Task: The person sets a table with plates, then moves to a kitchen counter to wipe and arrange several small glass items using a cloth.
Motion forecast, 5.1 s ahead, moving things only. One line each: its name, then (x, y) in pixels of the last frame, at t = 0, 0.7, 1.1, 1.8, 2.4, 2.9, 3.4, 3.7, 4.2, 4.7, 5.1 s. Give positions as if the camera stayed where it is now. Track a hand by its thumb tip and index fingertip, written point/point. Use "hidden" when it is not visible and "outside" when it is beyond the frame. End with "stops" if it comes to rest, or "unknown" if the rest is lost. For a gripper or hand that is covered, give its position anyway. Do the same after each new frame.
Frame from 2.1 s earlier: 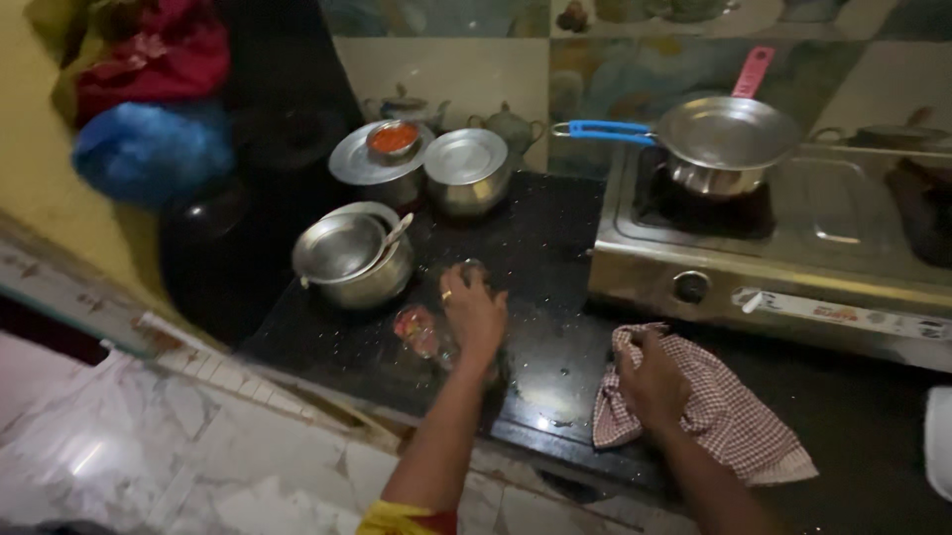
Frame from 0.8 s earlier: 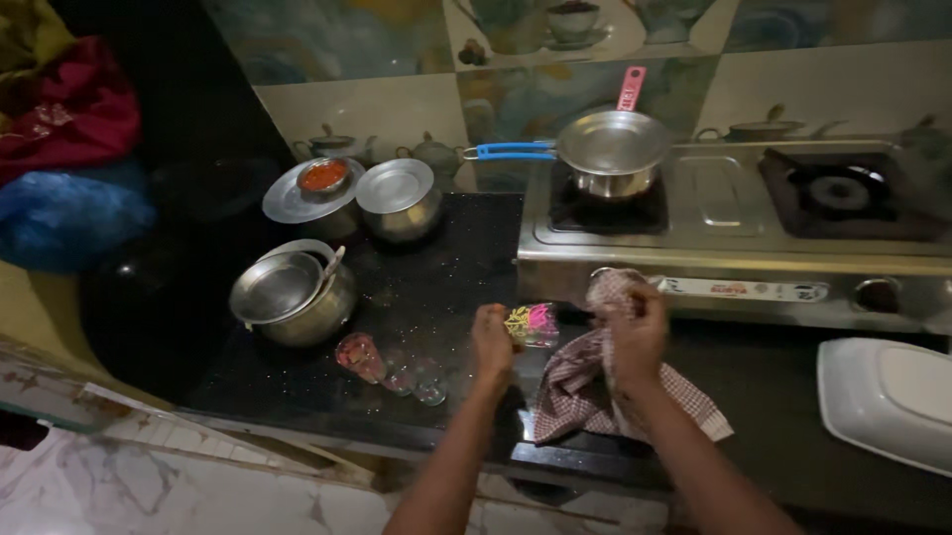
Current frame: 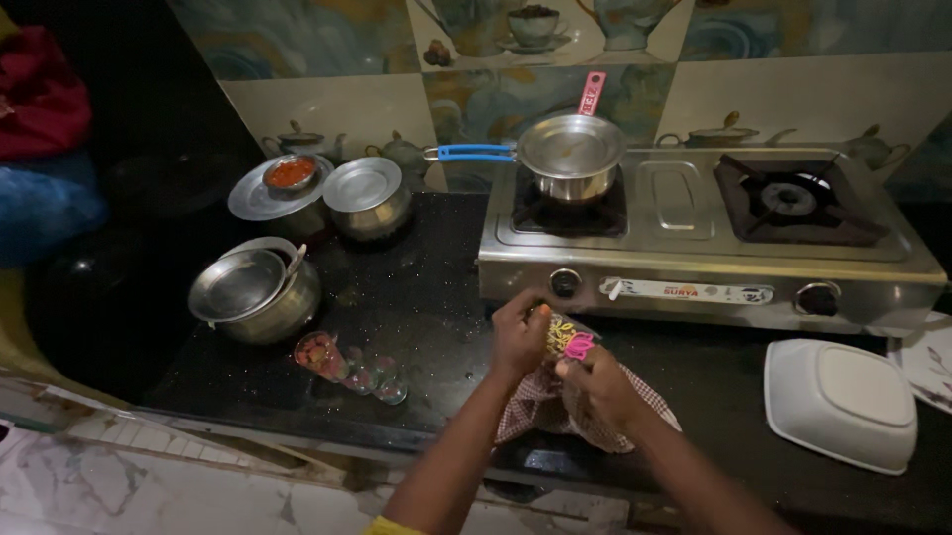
red and white checkered cloth: (580, 409) (591, 401) (592, 405) (580, 410) (600, 400) (580, 403) (574, 392) (567, 394) (581, 383) (558, 398) (560, 396)
glass with pink and yellow print: (565, 339) (581, 336) (575, 340) (578, 349) (580, 342) (567, 344) (512, 329) (505, 337) (503, 340) (511, 354) (532, 352)
left hand: (549, 308)/(551, 301) (555, 314)/(557, 312) (549, 318)/(552, 322) (556, 311)/(560, 323) (553, 306)/(558, 312) (549, 306)/(553, 314) (481, 309)/(492, 318) (475, 323)/(488, 336) (473, 323)/(486, 340) (490, 330)/(504, 341) (504, 320)/(509, 325)
right hand: (555, 376)/(550, 362) (598, 330)/(584, 336) (590, 339)/(589, 345) (583, 373)/(563, 360) (573, 368)/(579, 344) (565, 384)/(552, 362) (588, 353)/(590, 321) (595, 361)/(607, 367) (600, 329)/(599, 323) (520, 392)/(520, 362) (529, 385)/(546, 337)

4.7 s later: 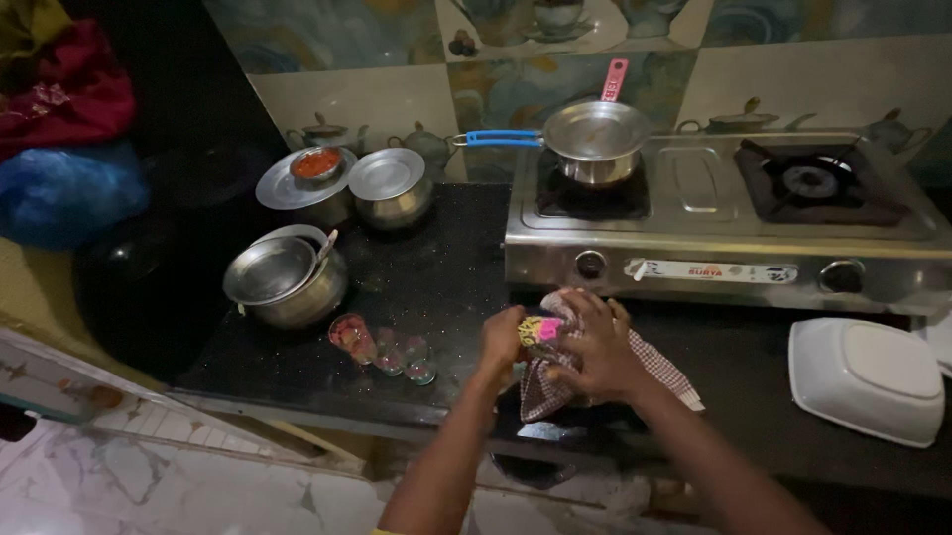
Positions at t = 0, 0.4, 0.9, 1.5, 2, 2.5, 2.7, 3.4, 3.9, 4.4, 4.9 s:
red and white checkered cloth: (588, 369) (585, 371) (576, 371) (583, 371) (593, 369) (590, 378) (588, 380) (596, 386) (612, 362) (606, 373) (602, 366)
glass with pink and yellow print: (538, 330) (559, 328) (559, 333) (537, 311) (572, 309) (602, 318) (602, 315) (593, 316) (594, 298) (593, 335) (572, 302)
left hand: (516, 309)/(529, 320) (532, 296)/(536, 301) (541, 306)/(550, 324) (507, 290)/(517, 298) (544, 287)/(551, 295) (584, 285)/(583, 284) (580, 280)/(579, 280) (562, 285)/(562, 290) (560, 294)/(572, 302) (606, 319)/(587, 299) (572, 299)/(562, 295)
right hand: (550, 364)/(549, 336) (556, 361)/(570, 315) (579, 352)/(571, 336) (592, 343)/(584, 325) (600, 331)/(598, 311) (583, 354)/(611, 290) (584, 343)/(592, 309) (588, 349)/(584, 334) (609, 314)/(611, 293) (620, 309)/(612, 305) (595, 323)/(602, 292)

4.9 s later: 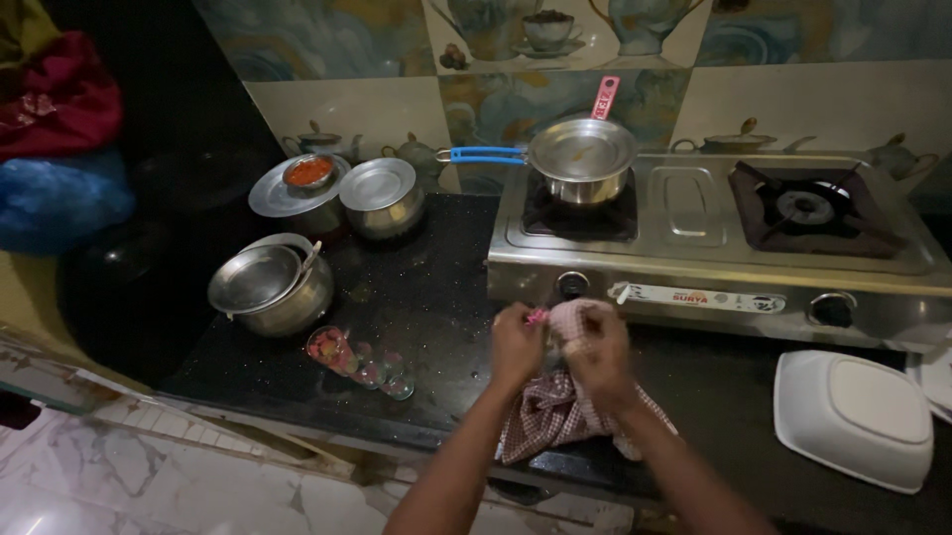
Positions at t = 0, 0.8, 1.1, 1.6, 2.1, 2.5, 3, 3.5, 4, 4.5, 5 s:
red and white checkered cloth: (573, 394) (596, 390) (587, 387) (589, 388) (597, 384) (592, 397) (591, 404) (593, 384) (593, 410) (578, 404) (578, 404)
glass with pink and yellow print: (547, 325) hidden hidden hidden hidden (577, 348) (584, 334) (592, 321) (602, 350) (552, 359) (461, 362)
left hand: (548, 321)/(539, 316) (537, 313)/(546, 327) (546, 316)/(554, 331) (544, 295)/(560, 342) (542, 294)/(563, 341) (566, 310)/(573, 334) (561, 303)/(566, 320) (559, 304)/(574, 326) (557, 324)/(577, 341) (525, 327)/(533, 345) (408, 367)/(402, 359)
right hand: (569, 349)/(577, 317) (557, 358)/(555, 333) (554, 377)/(554, 310) (571, 349)/(561, 298) (576, 358)/(570, 305) (572, 365)/(560, 323) (590, 347)/(578, 301) (647, 306)/(615, 305) (616, 325)/(596, 334) (567, 338)/(559, 317) (459, 397)/(466, 320)

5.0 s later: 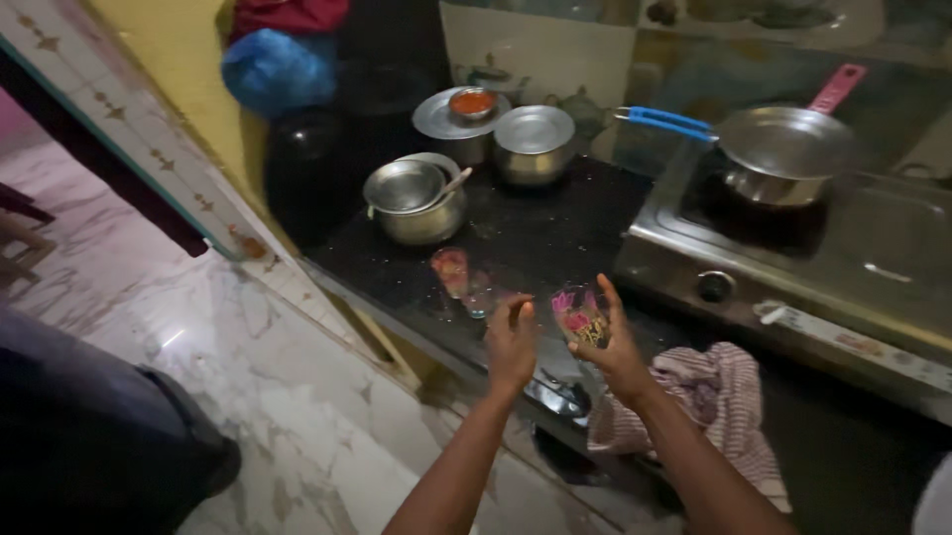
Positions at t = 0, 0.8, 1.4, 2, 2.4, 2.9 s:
glass with pink and yellow print: (580, 318) (462, 286) (535, 305) (526, 316) (529, 316) (539, 279)
small clear glass: (499, 315) (499, 315) (499, 315) (500, 314) (498, 316) (517, 280)
left hand: (529, 305)/(522, 296) (450, 304)/(443, 259) (436, 264)/(437, 249) (457, 261)/(460, 250) (459, 276)/(459, 264) (460, 271)/(456, 260)
right hand: (570, 349)/(597, 281) (491, 257)/(464, 270) (536, 317)/(526, 311) (522, 330)/(508, 322) (526, 321)/(519, 322) (538, 278)/(524, 281)

